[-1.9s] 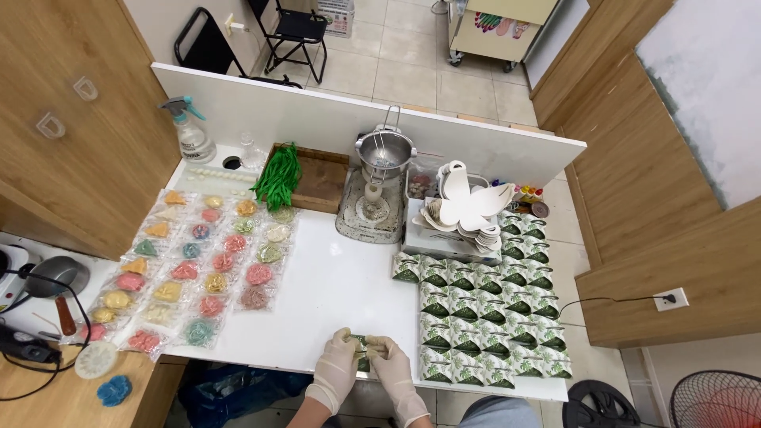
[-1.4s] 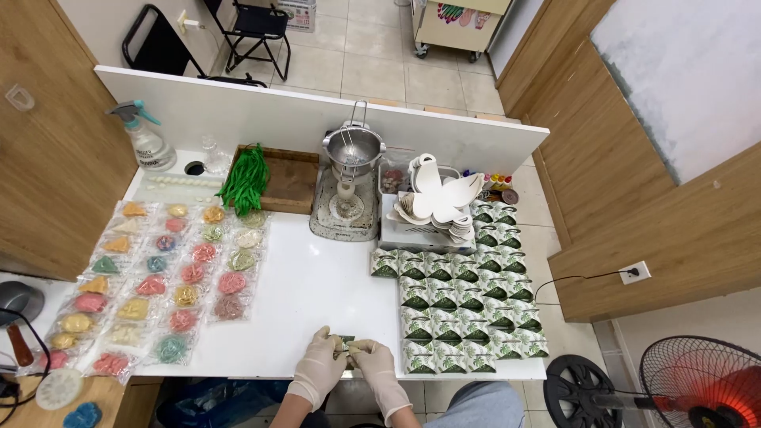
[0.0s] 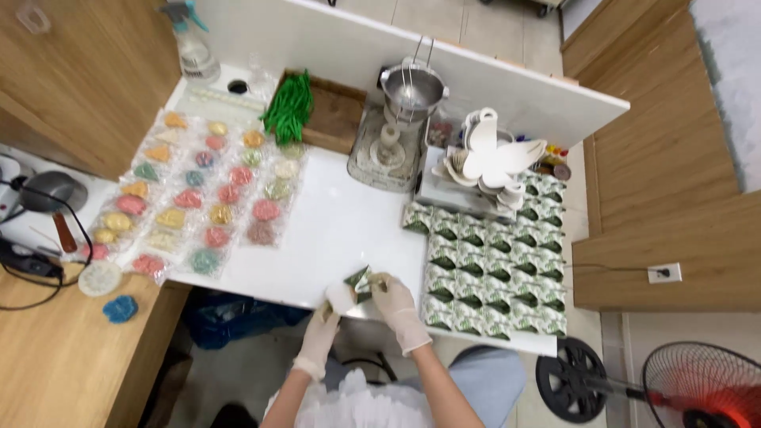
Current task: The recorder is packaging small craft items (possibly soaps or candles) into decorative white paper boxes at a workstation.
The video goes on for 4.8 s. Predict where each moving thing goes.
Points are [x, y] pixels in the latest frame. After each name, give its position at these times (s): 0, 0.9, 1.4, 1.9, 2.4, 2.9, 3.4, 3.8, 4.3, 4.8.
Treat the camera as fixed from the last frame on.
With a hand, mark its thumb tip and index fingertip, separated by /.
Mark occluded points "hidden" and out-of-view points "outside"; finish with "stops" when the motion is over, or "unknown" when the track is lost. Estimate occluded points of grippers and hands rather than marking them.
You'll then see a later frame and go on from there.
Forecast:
leaf-print paper gift box: [357, 287] [381, 278] [386, 278] [386, 273] [383, 277] [386, 277] [385, 276] [383, 275] [384, 276] [383, 285]
left hand: [338, 310]/[341, 301] [377, 280]/[376, 267] [380, 277]/[381, 269] [381, 279]/[378, 273] [380, 280]/[375, 274] [382, 280]/[380, 275] [382, 285]/[379, 274] [386, 283]/[378, 274] [386, 283]/[379, 272] [381, 290]/[376, 280]
right hand: [375, 285]/[372, 279] [386, 281]/[384, 274] [389, 275]/[389, 278] [388, 272]/[394, 274] [384, 277]/[388, 279] [387, 277]/[396, 284] [388, 275]/[394, 280] [392, 275]/[396, 281] [389, 274]/[391, 275] [386, 282]/[393, 276]

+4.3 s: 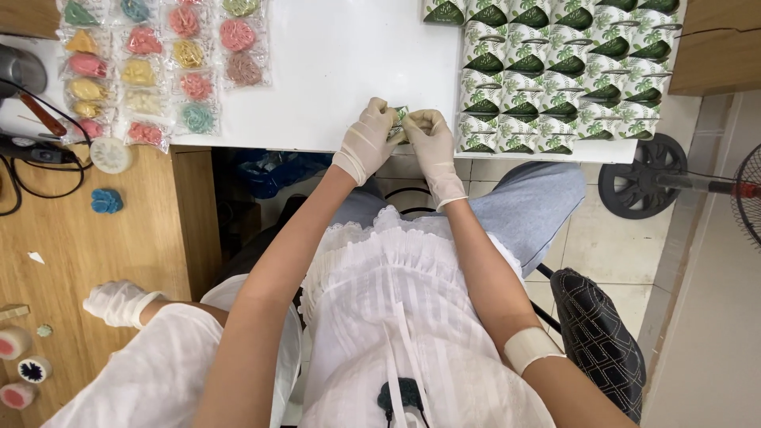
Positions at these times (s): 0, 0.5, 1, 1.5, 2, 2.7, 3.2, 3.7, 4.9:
leaf-print paper gift box: [400, 122] [400, 135] [409, 115] [432, 45] [436, 52] stops
leaf-print paper gift box with white inside: hidden hidden hidden hidden outside outside outside [342, 85] [342, 85]
wrapped dusty-mauve flower soap: [244, 69] [244, 69] [244, 69] [244, 69] [244, 69] [244, 69] [244, 69] [244, 69] [372, 166]
left hand: [403, 132]/[392, 119] [398, 141]/[389, 130] [413, 129]/[407, 117] [449, 54]/[416, 33] outside outside [325, 28]/[330, 70] [279, 122]/[291, 136] [370, 175]/[375, 167]
right hand: [407, 118]/[410, 118] [404, 129]/[413, 120] [434, 130]/[432, 123] [500, 158]/[500, 151] [490, 168]/[489, 161] [489, 178]/[485, 168] [459, 174]/[454, 166] [417, 191]/[410, 185] [399, 164]/[405, 148]

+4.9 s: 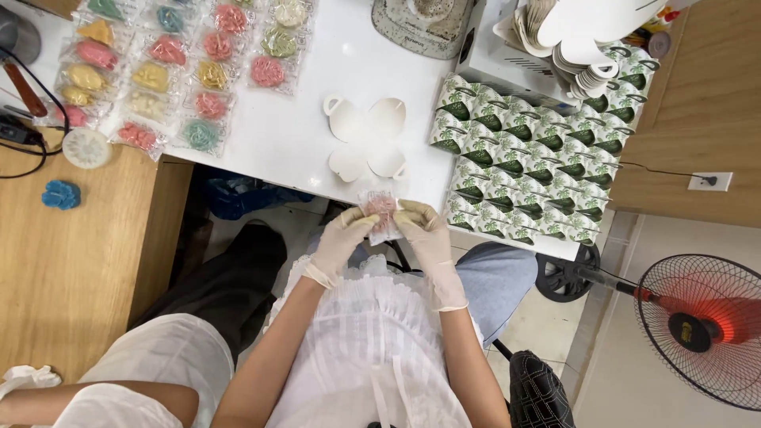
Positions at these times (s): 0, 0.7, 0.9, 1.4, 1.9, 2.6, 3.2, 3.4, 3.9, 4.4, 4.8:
leaf-print paper gift box with white inside: [366, 140] [366, 140] [366, 140] [366, 140] [363, 124] [374, 155] [366, 165] [367, 165] [368, 169] [364, 187] [364, 188]
wrapped dusty-mauve flower soap: [380, 214] [401, 200] [392, 166] [365, 129] [363, 129] [373, 153] [364, 166] hidden hidden hidden hidden
left hand: [372, 220]/[376, 213] [394, 209]/[399, 200] [376, 207]/[373, 195] [344, 205]/[345, 195] [332, 179]/[329, 170] [357, 157]/[353, 146] [362, 174]/[345, 138] [363, 185]/[363, 144] [371, 181]/[372, 148] [361, 186]/[357, 173] [352, 182]/[354, 178]
right hand: [401, 216]/[407, 202] [405, 209]/[411, 198] [399, 174]/[405, 162] [370, 134]/[375, 120] [378, 127]/[391, 110] [386, 159]/[398, 158] [375, 177]/[389, 144] [370, 181]/[385, 143] [390, 189]/[375, 170] [371, 186]/[370, 178] [374, 187]/[369, 181]

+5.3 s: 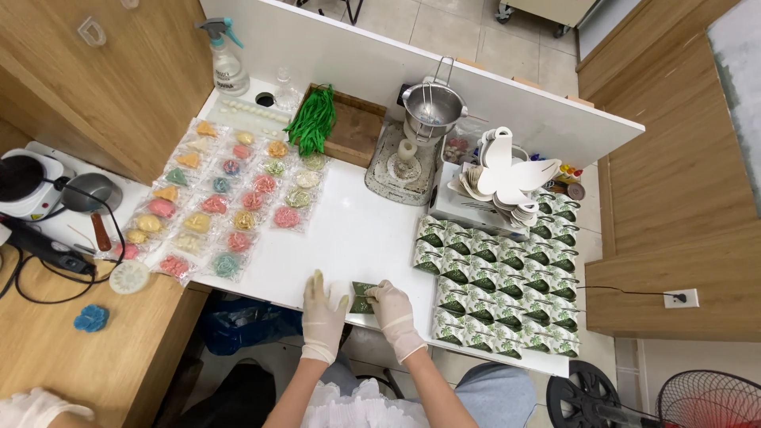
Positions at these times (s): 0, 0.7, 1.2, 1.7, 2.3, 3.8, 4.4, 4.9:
leaf-print paper gift box with white inside: [364, 298] [362, 297] [370, 299] [367, 292] [344, 289] [357, 306] [353, 299] [347, 298]
left hand: [347, 298]/[323, 275] [354, 304]/[355, 286] [364, 302]/[362, 295] [363, 298]/[357, 287] [335, 326]/[322, 318] [354, 311]/[351, 298] [358, 307]/[352, 301] [354, 302]/[327, 285]
right hand: [373, 300]/[369, 294] [372, 301]/[369, 292] [379, 300]/[377, 292] [373, 302]/[368, 285] [361, 283]/[354, 276] [362, 298]/[358, 296] [366, 300]/[364, 289] [367, 294]/[364, 285]

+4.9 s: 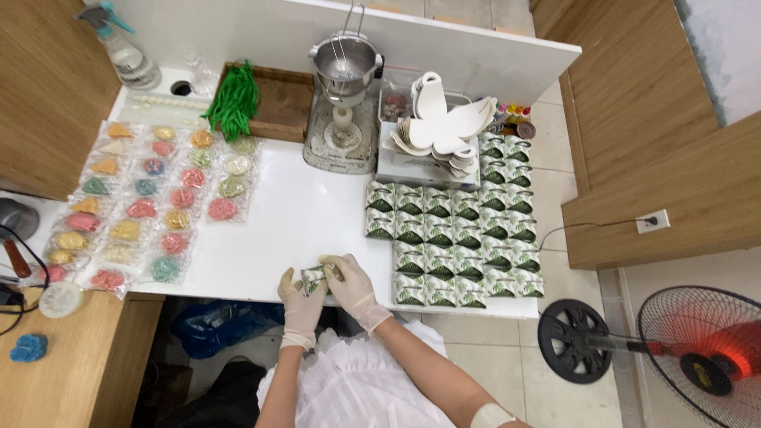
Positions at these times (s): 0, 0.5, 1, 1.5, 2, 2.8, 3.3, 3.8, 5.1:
leaf-print paper gift box with white inside: [314, 279] [339, 281] [386, 253] stops
flat white petal-shaped box blank: [442, 125] [442, 125] [442, 125] [442, 125] [442, 125] [442, 125] [454, 122] [452, 115] [329, 130]
left hand: [322, 282]/[292, 269] [331, 300]/[304, 271] [332, 299]/[308, 271] [332, 300]/[310, 272] [331, 298]/[313, 272] [327, 297]/[312, 271] stops
right hand: [327, 271]/[323, 262] [339, 281]/[343, 277] [384, 255]/[385, 248] [383, 243]/[382, 228] [372, 221]/[364, 192] [382, 170]/[384, 153] [416, 133]/[426, 114] [436, 120]/[442, 120] [349, 190]/[346, 183]

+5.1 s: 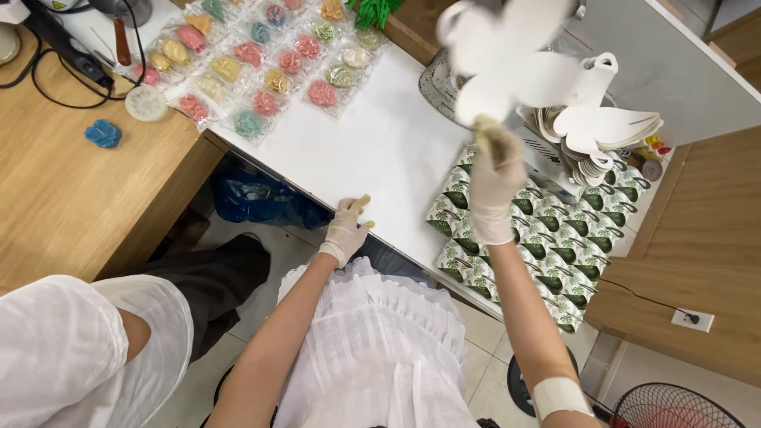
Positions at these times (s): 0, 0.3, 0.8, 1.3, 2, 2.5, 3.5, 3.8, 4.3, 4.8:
flat white petal-shaped box blank: [505, 59] [383, 162] [385, 165] [384, 163] [386, 162] [387, 161] [380, 159] stops
wrapped pink flower soap: [322, 94] [322, 94] [322, 94] [322, 94] [322, 94] [322, 94] [322, 94] [313, 93] [309, 99] [354, 230]
left hand: [370, 225]/[368, 198] [364, 224]/[365, 196] [365, 225]/[366, 196] [362, 224]/[367, 197] [365, 224]/[369, 197] [364, 226]/[369, 198] [314, 148]/[319, 140] [312, 95]/[314, 102] [309, 93]/[313, 93] [344, 232]/[344, 228]
right hand: [478, 135]/[482, 126] [381, 201]/[391, 184] [372, 228]/[374, 223] [372, 226]/[372, 221] [376, 227]/[376, 222] [378, 229]/[376, 224] [371, 230]/[369, 224] [368, 233]/[363, 226] [365, 231]/[361, 226] [371, 216]/[376, 209]

